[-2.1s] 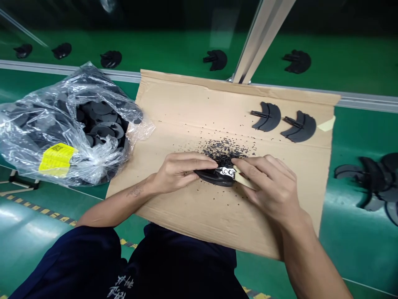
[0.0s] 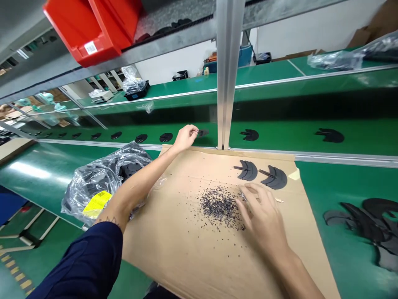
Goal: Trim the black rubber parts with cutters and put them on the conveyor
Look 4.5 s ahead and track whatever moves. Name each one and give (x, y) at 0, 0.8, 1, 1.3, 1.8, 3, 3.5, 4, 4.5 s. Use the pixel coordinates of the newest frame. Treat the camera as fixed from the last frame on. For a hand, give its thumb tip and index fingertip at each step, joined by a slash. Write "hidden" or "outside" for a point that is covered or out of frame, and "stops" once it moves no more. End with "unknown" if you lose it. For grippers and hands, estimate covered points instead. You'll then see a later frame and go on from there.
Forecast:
black crescent rubber part: (201, 133) (233, 199) (232, 198) (228, 200) (213, 201) (208, 211) (205, 219) (205, 221) (202, 220)
flat black rubber disc: hidden (138, 176) (137, 175) (161, 168) (201, 197) (200, 209) (199, 216) stops
left hand: (197, 134)/(200, 135) (136, 178)/(142, 174) (137, 169)/(139, 170) (157, 168)/(161, 167) (200, 197)/(199, 191) (202, 212)/(206, 203) (202, 219)/(205, 207) (203, 219)/(206, 209) (204, 225)/(208, 211)
right hand: (237, 198)/(236, 185) (222, 197)/(221, 189) (221, 196)/(223, 194) (217, 198)/(218, 192) (205, 202)/(206, 194) (206, 211)/(206, 211) (204, 217)/(200, 214) (205, 219)/(202, 216) (205, 219)/(201, 218)

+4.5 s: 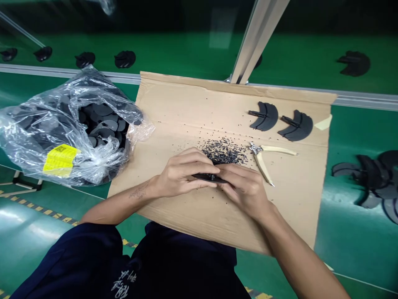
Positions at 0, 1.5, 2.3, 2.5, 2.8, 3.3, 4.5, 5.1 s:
cream-handled cutters: (261, 154) (262, 154) (232, 165) (232, 166) (233, 168) (235, 162) (235, 168) (234, 172)
black crescent rubber part: (210, 177) (204, 159) (204, 161) (205, 161) (205, 163) (203, 159) (211, 169) (210, 173)
flat black rubber disc: (206, 177) (200, 159) (200, 160) (200, 160) (201, 164) (199, 159) (206, 169) (206, 173)
left hand: (216, 188)/(222, 172) (208, 158)/(209, 147) (209, 166)/(215, 156) (209, 167)/(215, 156) (210, 170)/(217, 160) (208, 162)/(216, 151) (200, 166)/(213, 160) (204, 170)/(215, 166)
right hand: (215, 178)/(209, 175) (259, 163)/(269, 145) (230, 172)/(231, 153) (231, 170)/(231, 152) (231, 172)/(231, 157) (232, 164)/(234, 147) (233, 165)/(230, 151) (236, 166)/(230, 156)

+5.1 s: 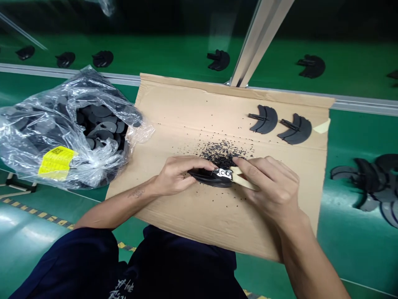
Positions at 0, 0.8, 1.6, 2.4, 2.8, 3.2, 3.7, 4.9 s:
cream-handled cutters: (234, 175) (260, 149) (265, 150) (267, 152) (269, 151) (262, 156) stops
black crescent rubber part: (210, 177) (204, 154) (229, 148) (186, 43) (134, 47) stops
black crescent rubber part: (219, 60) (219, 60) (219, 60) (219, 60) (202, 58) (237, 175) (237, 175) (221, 173)
flat black rubber disc: (206, 177) (200, 155) (221, 150) (185, 44) (132, 48) stops
left hand: (204, 173)/(215, 170) (193, 146)/(203, 145) (201, 142)/(211, 139) (191, 59)/(187, 49) (204, 58)/(200, 49) (220, 152)/(228, 149) (126, 124)/(129, 115) (210, 163)/(198, 164)
right hand: (236, 169)/(230, 159) (253, 153)/(262, 145) (262, 152)/(270, 142) (261, 153)/(272, 145) (264, 151)/(270, 141) (234, 172)/(233, 147) (236, 169)/(228, 158) (218, 173)/(220, 173)

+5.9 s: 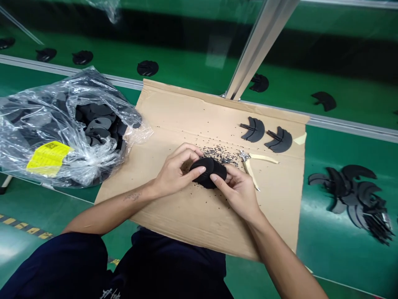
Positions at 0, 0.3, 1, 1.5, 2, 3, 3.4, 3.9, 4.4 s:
cream-handled cutters: (250, 161) (250, 161) (250, 161) (250, 161) (250, 161) (246, 159) (248, 162) (224, 176) (220, 175)
black crescent rubber part: (215, 173) (215, 172) (212, 177) (206, 182) (202, 186) (193, 169) (194, 169) (197, 171) (197, 174)
flat black rubber disc: (201, 171) (202, 171) (203, 176) (201, 181) (197, 186) (190, 170) (191, 169) (193, 171) (193, 173)
left hand: (204, 166)/(195, 167) (206, 166)/(197, 164) (212, 181)/(210, 168) (209, 186)/(215, 172) (210, 193)/(211, 181) (206, 175)/(208, 165) (205, 175)/(206, 165) (202, 176)/(207, 166) (201, 175)/(207, 167)
right hand: (209, 174)/(214, 176) (210, 176)/(214, 176) (209, 178)/(213, 181) (211, 182)/(203, 176) (208, 186)/(200, 181) (232, 173)/(237, 153) (241, 167)/(236, 151) (220, 182)/(215, 162) (220, 182)/(216, 164)

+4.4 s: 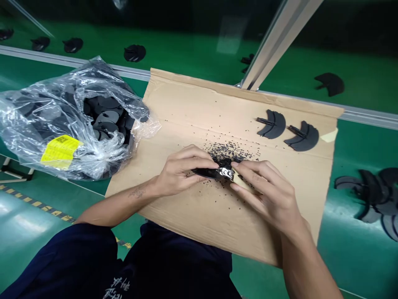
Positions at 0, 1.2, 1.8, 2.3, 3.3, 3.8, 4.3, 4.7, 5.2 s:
cream-handled cutters: (236, 176) (248, 169) (246, 192) (247, 178) (241, 182) (249, 177) (278, 160) (283, 165) (283, 165)
black crescent rubber part: (208, 173) (210, 164) (220, 179) (221, 177) (219, 182) (226, 181) (229, 45) (222, 45) (165, 39)
black crescent rubber part: (247, 62) (247, 62) (247, 62) (247, 62) (247, 62) (247, 62) (247, 62) (247, 62) (258, 9)
flat black rubber disc: (204, 173) (205, 165) (217, 179) (216, 177) (214, 182) (221, 181) (225, 46) (220, 46) (162, 40)
left hand: (213, 174)/(221, 166) (216, 172)/(209, 162) (214, 176)/(225, 171) (209, 170)/(225, 167) (214, 178)/(227, 174) (219, 185)/(235, 168) (203, 58)/(208, 61) (220, 57)/(218, 47) (226, 43)/(230, 47)
right hand: (233, 182)/(231, 163) (233, 178)/(237, 155) (231, 187)/(230, 168) (240, 179)/(238, 159) (237, 178)/(233, 167) (244, 175)/(239, 161) (271, 160)/(269, 151) (271, 161)/(268, 153) (262, 162)/(267, 143)

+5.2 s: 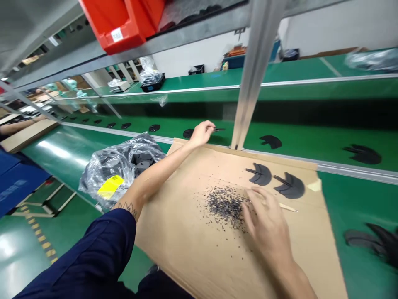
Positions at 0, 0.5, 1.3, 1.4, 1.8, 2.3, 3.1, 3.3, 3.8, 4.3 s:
black crescent rubber part: (215, 130) (234, 208) (237, 201) (228, 202) (223, 202) (225, 206) (222, 207) (220, 208) (210, 211) (206, 216)
flat black rubber disc: hidden hidden (146, 164) (170, 169) (213, 200) (213, 203) (210, 204) (209, 205) (202, 208) (201, 214)
left hand: (214, 130)/(217, 131) (177, 176)/(176, 177) (150, 157)/(152, 154) (165, 168)/(169, 165) (205, 198)/(215, 197) (202, 200)/(214, 198) (209, 207)/(215, 191) (211, 207)/(214, 197) (210, 214)/(212, 201) (208, 219)/(210, 207)
right hand: (243, 203)/(243, 187) (226, 208)/(224, 195) (228, 196)/(226, 193) (223, 195)/(223, 197) (216, 199)/(215, 197) (216, 204)/(217, 196) (211, 206)/(216, 205) (212, 207)/(217, 207) (212, 214)/(210, 212) (211, 217)/(209, 219)

